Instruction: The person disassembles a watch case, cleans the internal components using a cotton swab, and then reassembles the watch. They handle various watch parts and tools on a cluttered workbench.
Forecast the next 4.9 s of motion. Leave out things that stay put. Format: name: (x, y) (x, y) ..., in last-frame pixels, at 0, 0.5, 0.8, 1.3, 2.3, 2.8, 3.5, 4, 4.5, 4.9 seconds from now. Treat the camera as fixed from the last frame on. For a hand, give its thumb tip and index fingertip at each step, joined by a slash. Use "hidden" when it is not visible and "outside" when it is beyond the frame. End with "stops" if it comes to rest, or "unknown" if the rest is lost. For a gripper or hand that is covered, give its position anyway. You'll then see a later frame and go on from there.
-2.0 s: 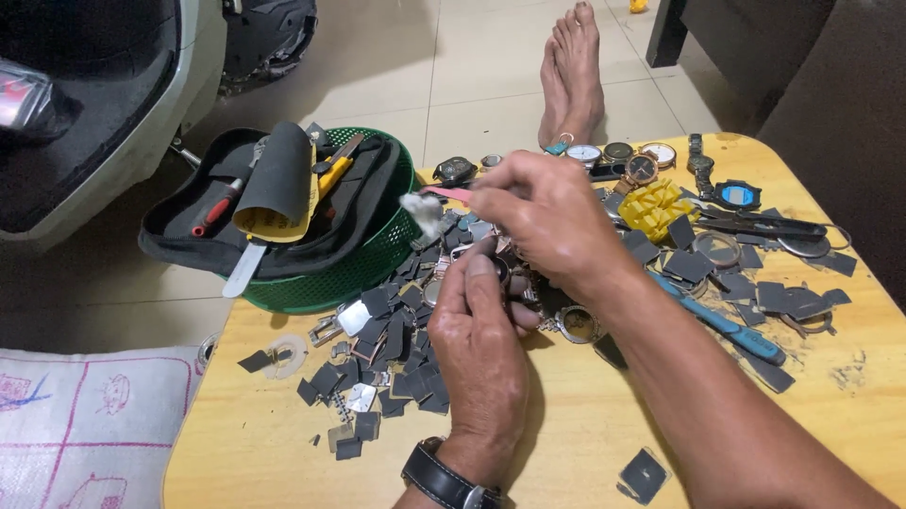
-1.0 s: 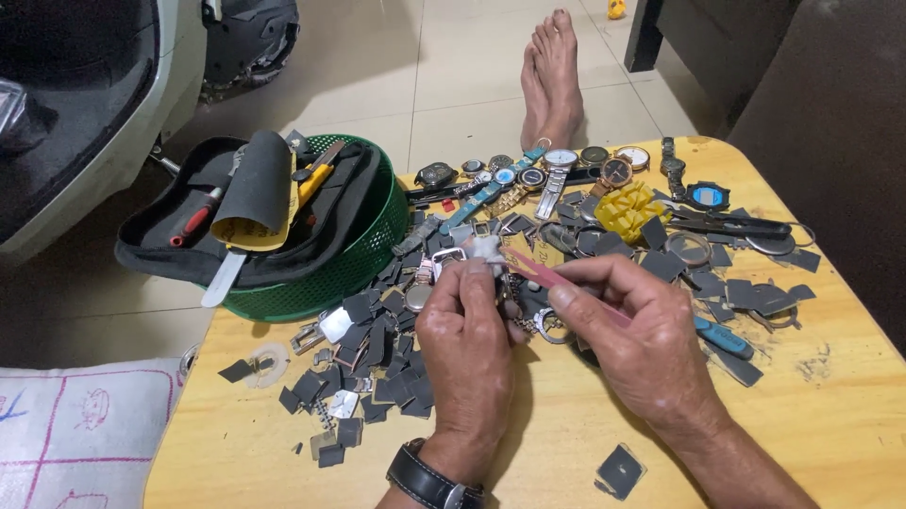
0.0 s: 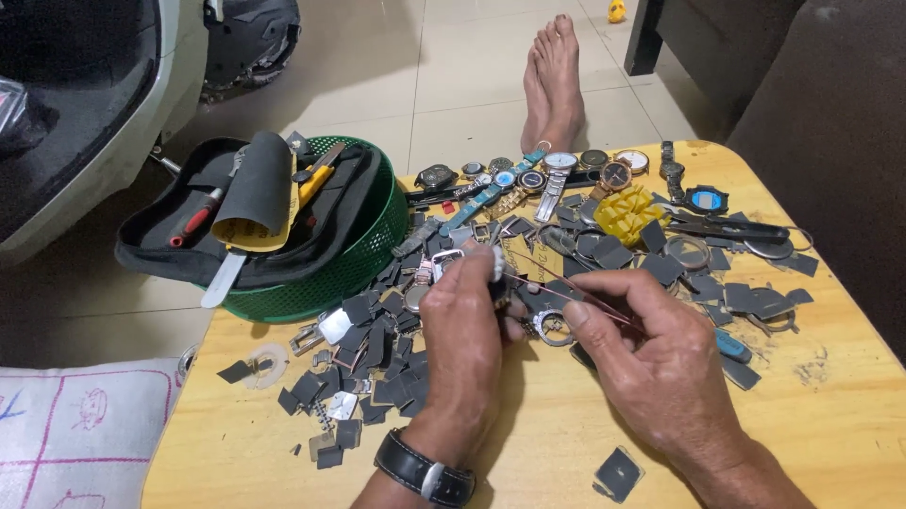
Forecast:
pink tweezers: (569, 294) (557, 293) (557, 296) (550, 302) (564, 285) (581, 273) (560, 300) stops
white cotton wad: (495, 263) (505, 280) (508, 276) (501, 285) (519, 258) (538, 241) (515, 273) (522, 277) (513, 282) (515, 281)
gold watch with black dial: (500, 290) (508, 307) (510, 304) (501, 279) (523, 267) (534, 266) (513, 266) (521, 270) (513, 270) (512, 273)
left hand: (487, 256)/(503, 279) (492, 276)/(527, 303) (490, 272)/(529, 298) (521, 303)/(475, 241) (540, 299)/(499, 246) (545, 301)/(516, 247) (508, 272)/(511, 245) (510, 277)/(517, 248) (498, 274)/(509, 253) (494, 278)/(509, 258)
right hand: (578, 322)/(575, 293) (570, 324)/(556, 296) (570, 323)/(558, 301) (570, 327)/(558, 309) (578, 312)/(571, 292) (592, 302)/(591, 281) (574, 328)/(562, 300) (579, 328)/(570, 298) stops

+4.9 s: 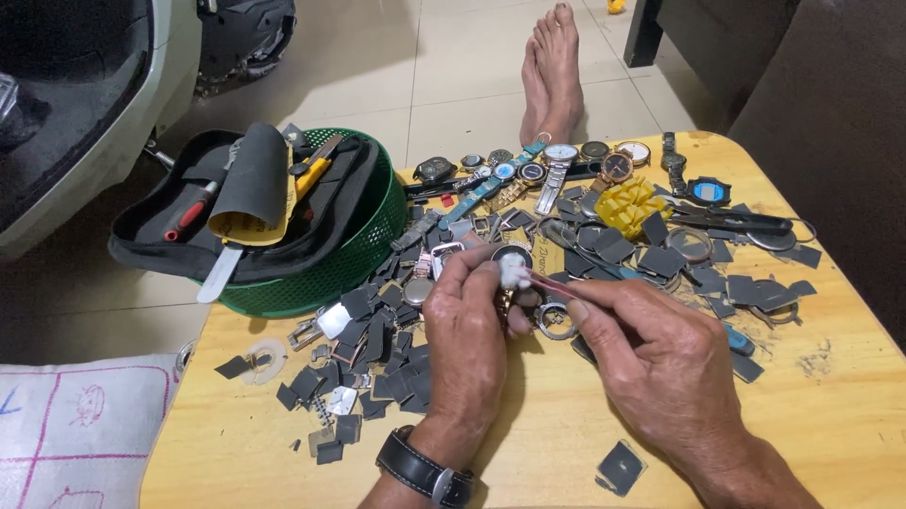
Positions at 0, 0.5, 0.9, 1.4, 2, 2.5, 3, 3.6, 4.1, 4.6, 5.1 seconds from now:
pink tweezers: (563, 291) (569, 286) (569, 285) (575, 285) (576, 286) (574, 286) (580, 276) (583, 272) (581, 272) (576, 273) (573, 272)
white cotton wad: (514, 271) (518, 259) (517, 259) (529, 257) (531, 257) (529, 258) (542, 248) (545, 244) (542, 242) (538, 246) (535, 238)
gold watch with black dial: (511, 263) (520, 269) (522, 266) (522, 261) (511, 252) (516, 252) (517, 251) (525, 251) (530, 252) (511, 244) (540, 257)
left hand: (493, 268)/(508, 248) (522, 272)/(516, 249) (513, 271)/(515, 247) (533, 288)/(511, 244) (530, 282)/(512, 237) (534, 281)/(503, 235) (531, 281)/(505, 235) (537, 284)/(508, 235) (539, 283)/(514, 237) (519, 277)/(505, 231) (541, 285)/(531, 248)
right hand: (583, 314)/(568, 291) (582, 310)/(569, 285) (582, 314)/(574, 286) (588, 311)/(580, 290) (591, 316)/(581, 294) (587, 313)/(579, 291) (593, 305)/(588, 283) (593, 298)/(589, 278) (590, 296)/(589, 274) (585, 300)/(585, 280) (581, 300)/(576, 276)

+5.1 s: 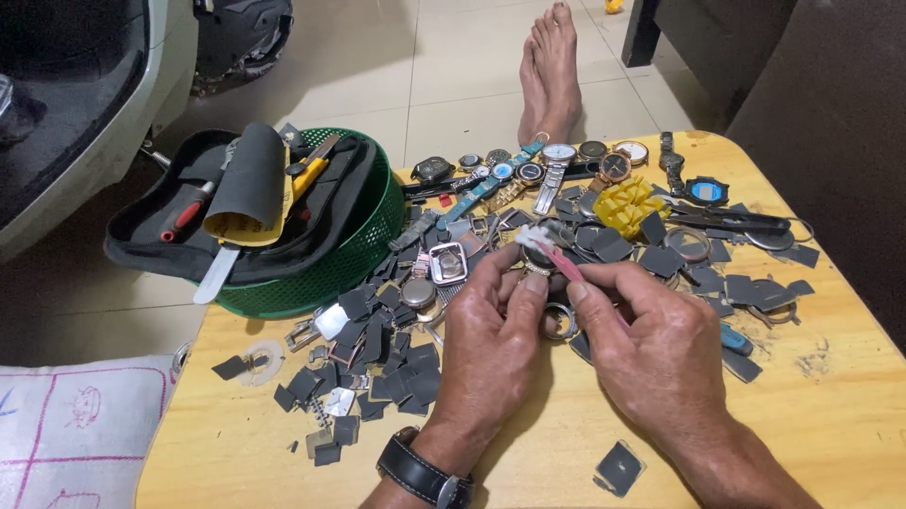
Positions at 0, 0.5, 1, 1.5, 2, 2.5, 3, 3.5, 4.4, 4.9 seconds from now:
pink tweezers: (572, 271) (575, 269) (574, 267) (569, 273) (572, 284) (559, 292) (563, 285) (563, 280) (562, 285) (577, 274)
white cotton wad: (534, 238) (537, 237) (535, 230) (527, 241) (507, 255) (509, 257) (510, 258) (512, 251) (514, 255) (533, 243)
gold watch with black dial: (539, 256) (531, 249) (527, 246) (527, 255) (511, 249) (513, 252) (513, 247) (522, 245) stops
left hand: (540, 285)/(530, 247) (534, 279)/(516, 235) (532, 284)/(511, 232) (521, 281)/(534, 246) (490, 257)/(512, 255) (492, 259)/(514, 247) (511, 278)/(511, 242) (523, 276)/(522, 241) (508, 269)/(514, 243) (513, 276)/(513, 241)
right hand: (581, 299)/(576, 275) (583, 292)/(582, 273) (583, 292)/(582, 272) (578, 298)/(571, 274) (582, 310)/(580, 280) (571, 318)/(564, 288) (579, 307)/(567, 286) (576, 302)/(566, 283) (573, 311)/(564, 283) (590, 297)/(583, 277)

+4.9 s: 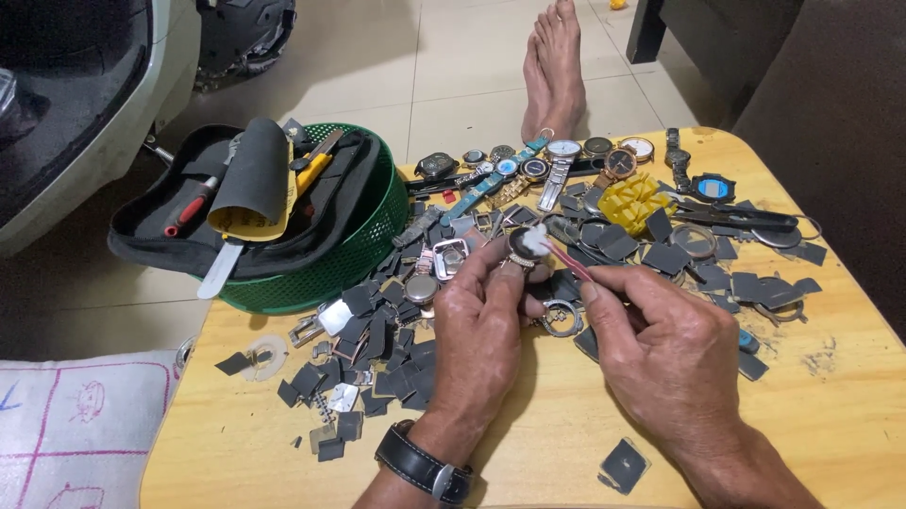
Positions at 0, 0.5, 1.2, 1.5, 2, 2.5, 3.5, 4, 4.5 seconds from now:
white cotton wad: (537, 240) (546, 231) (522, 246) (546, 227) (530, 238) (522, 244) (517, 249) (522, 250) (530, 242)
left hand: (517, 273)/(517, 238) (531, 277)/(541, 243) (510, 267)/(509, 235) (514, 271)/(523, 239) (511, 267)/(516, 234) (511, 269)/(523, 238) (501, 256)/(504, 238) (505, 258)/(513, 243) (526, 277)/(525, 242)
right hand: (594, 295)/(586, 275) (600, 291)/(594, 272) (575, 301)/(568, 282) (593, 287)/(593, 270) (582, 303)/(574, 283) (577, 301)/(567, 282) (591, 307)/(593, 273) (587, 306)/(582, 285) (594, 294)/(586, 277)

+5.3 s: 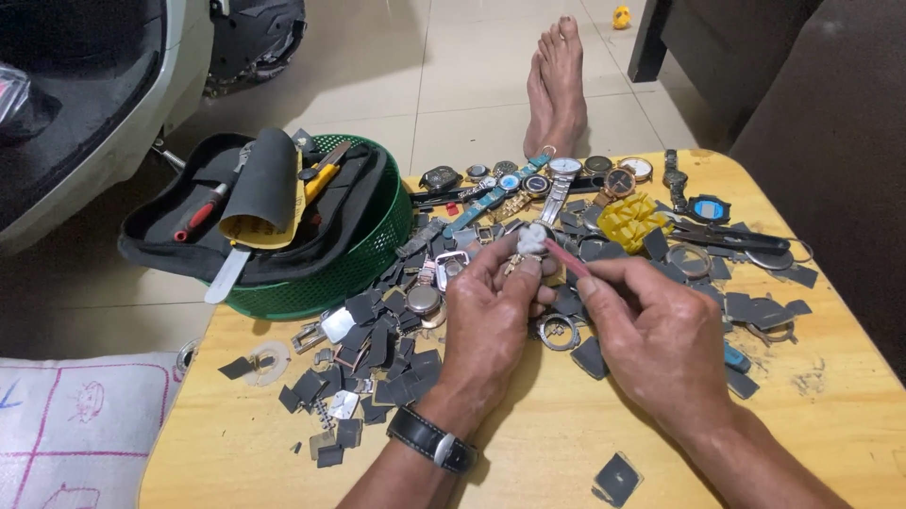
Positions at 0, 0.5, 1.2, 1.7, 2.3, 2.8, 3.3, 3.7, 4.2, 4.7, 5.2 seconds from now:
left hand: (535, 270)/(518, 232) (541, 273)/(534, 233) (528, 263)/(516, 231) (523, 260)/(512, 231) (517, 245)/(526, 234) (512, 243)/(526, 240) (512, 244)/(529, 240) (516, 246)/(529, 238) (522, 255)/(518, 226) (524, 256)/(518, 226) (516, 240)/(523, 230)

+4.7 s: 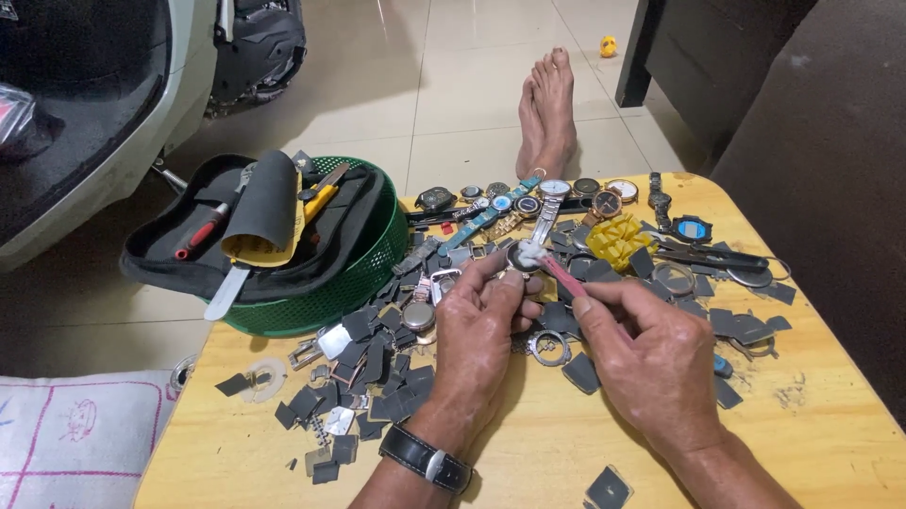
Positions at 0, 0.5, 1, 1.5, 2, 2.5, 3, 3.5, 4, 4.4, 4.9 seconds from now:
pink tweezers: (573, 286) (560, 300) (568, 296) (563, 296) (574, 283) (576, 285) (567, 293) (562, 293) (569, 283) (563, 288) (569, 281)
left hand: (516, 281)/(510, 250) (508, 265)/(514, 255) (502, 266)/(510, 251) (511, 265)/(514, 251) (532, 292)/(518, 255) (529, 291)/(517, 254) (523, 290)/(503, 257) (532, 292)/(507, 260) stops
right hand: (584, 310)/(581, 294) (570, 322)/(566, 299) (576, 322)/(574, 294) (577, 318)/(570, 303) (584, 303)/(583, 286) (585, 305)/(583, 291) (580, 319)/(576, 300) (573, 315)/(569, 300) (581, 306)/(579, 290) (571, 311)/(567, 295) (580, 303)/(578, 288)

